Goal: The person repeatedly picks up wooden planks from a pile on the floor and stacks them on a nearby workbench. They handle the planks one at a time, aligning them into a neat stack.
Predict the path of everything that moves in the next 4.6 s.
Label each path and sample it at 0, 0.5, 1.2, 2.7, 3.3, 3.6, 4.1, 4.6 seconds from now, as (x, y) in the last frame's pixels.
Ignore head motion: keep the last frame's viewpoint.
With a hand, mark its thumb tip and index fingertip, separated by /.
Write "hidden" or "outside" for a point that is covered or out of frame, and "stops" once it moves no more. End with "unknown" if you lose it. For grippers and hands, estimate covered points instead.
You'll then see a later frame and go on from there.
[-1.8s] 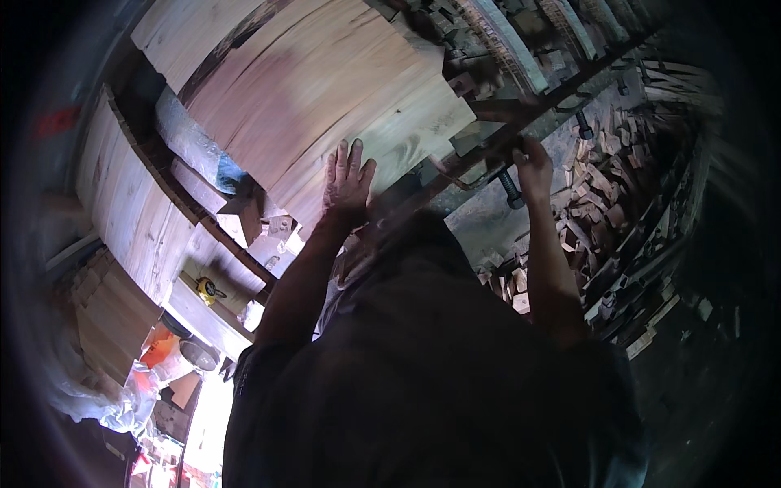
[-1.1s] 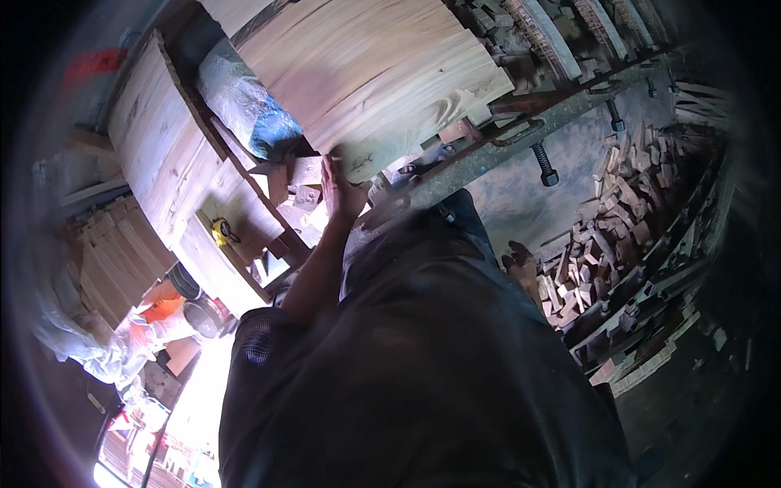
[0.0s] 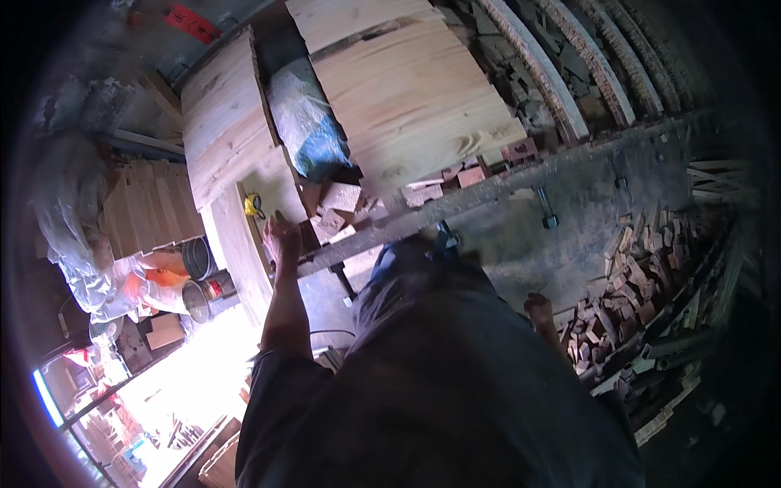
yellow tape measure: (253, 206) hidden hidden (487, 281) (502, 338) (497, 331) (498, 303) (493, 294)
left hand: (299, 223)/(284, 211) (270, 205)/(259, 190) (266, 213)/(262, 206) (426, 212)/(440, 190) (368, 100)/(383, 101) (436, 145)/(438, 146) (422, 127)/(424, 128) (348, 174)/(348, 166)
right hand: (528, 306)/(527, 304) (508, 317)/(511, 304) (489, 298)/(494, 284) (478, 290)/(481, 277) (499, 333)/(500, 335) (499, 325)/(497, 329) (496, 300)/(492, 304) (489, 278)/(491, 278)

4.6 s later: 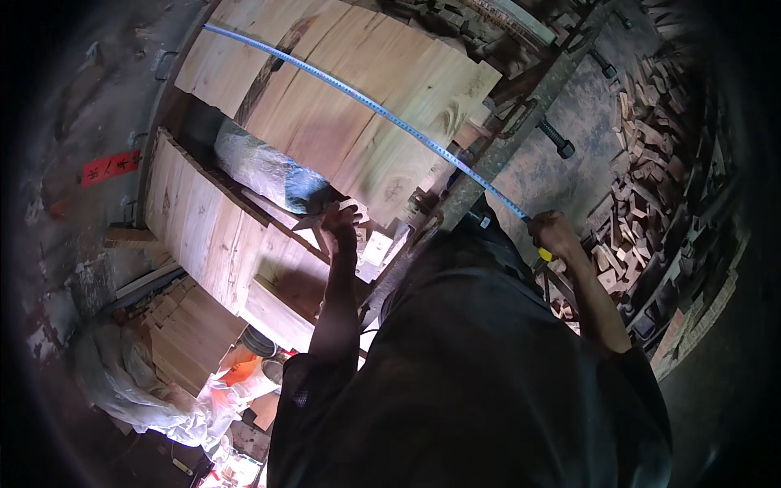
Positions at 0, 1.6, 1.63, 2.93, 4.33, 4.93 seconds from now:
yellow tape measure: (543, 248) (460, 233) (448, 233) (278, 273) stops
pale plank with small knot: (417, 134) (417, 134) (417, 134) (409, 134) (348, 102) (343, 84)
left hand: (348, 209)/(342, 198) (375, 238)/(406, 214) (380, 236)/(410, 214) (350, 190)/(354, 191) (305, 179)/(301, 172) (297, 173)/(291, 162)
right hand: (532, 235)/(534, 234) (431, 216)/(432, 214) (416, 219)/(417, 214) (464, 65)/(467, 50) (404, 18)/(405, 19) outside

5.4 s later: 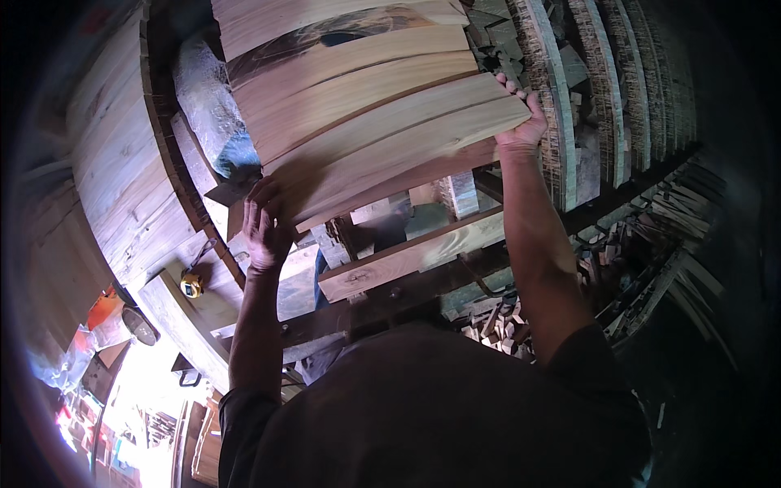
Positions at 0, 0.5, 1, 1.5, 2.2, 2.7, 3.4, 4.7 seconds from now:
plank with swirled grain and large knot: (417, 255) (417, 255) (412, 256) (396, 305) (372, 387) (415, 264) (428, 251) (428, 251)
pale plank with small knot: (403, 152) (379, 92) hidden hidden hidden hidden (369, 105) (369, 105)
left hand: (281, 208)/(280, 198) (260, 165)/(250, 143) (320, 273)/(326, 283) (248, 295)/(237, 281) (223, 316)/(205, 280) (285, 264)/(294, 256) (255, 192)/(252, 186) (234, 78)/(233, 75)
right hand: (535, 91)/(523, 96) (520, 41)/(502, 43) (503, 196)/(502, 193) (588, 209)/(570, 221) (612, 261)/(583, 279) (525, 178)/(521, 180) (501, 113)/(497, 101) (441, 5)/(433, 10)

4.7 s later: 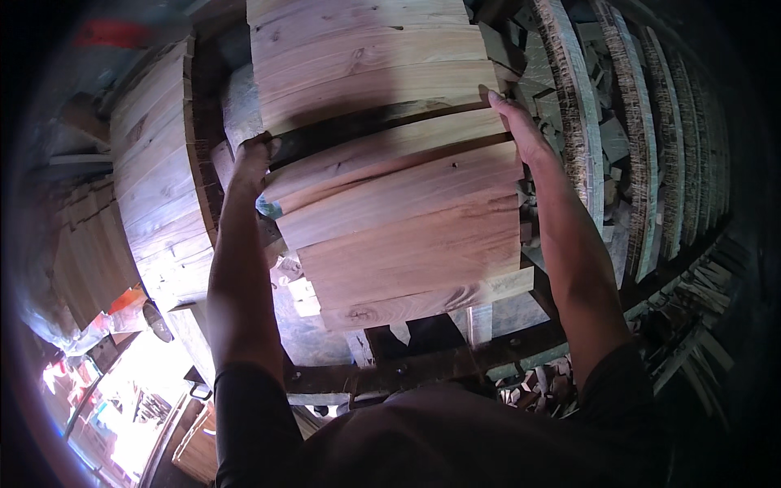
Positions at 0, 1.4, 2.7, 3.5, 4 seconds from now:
pale plank with small knot: (403, 195) (403, 195) (416, 258) (390, 169) (390, 153)
plank with dark bark edge: (378, 121) (382, 201) (398, 199) stops
left hand: (277, 141)/(277, 135) (279, 236)/(279, 228) (289, 258)/(275, 250) (279, 204)/(278, 195) (279, 199)/(279, 184)
right hand: (488, 94)/(481, 94) (505, 185)/(515, 176) (526, 186)/(529, 175) (511, 147)/(517, 134) (496, 138)/(502, 121)

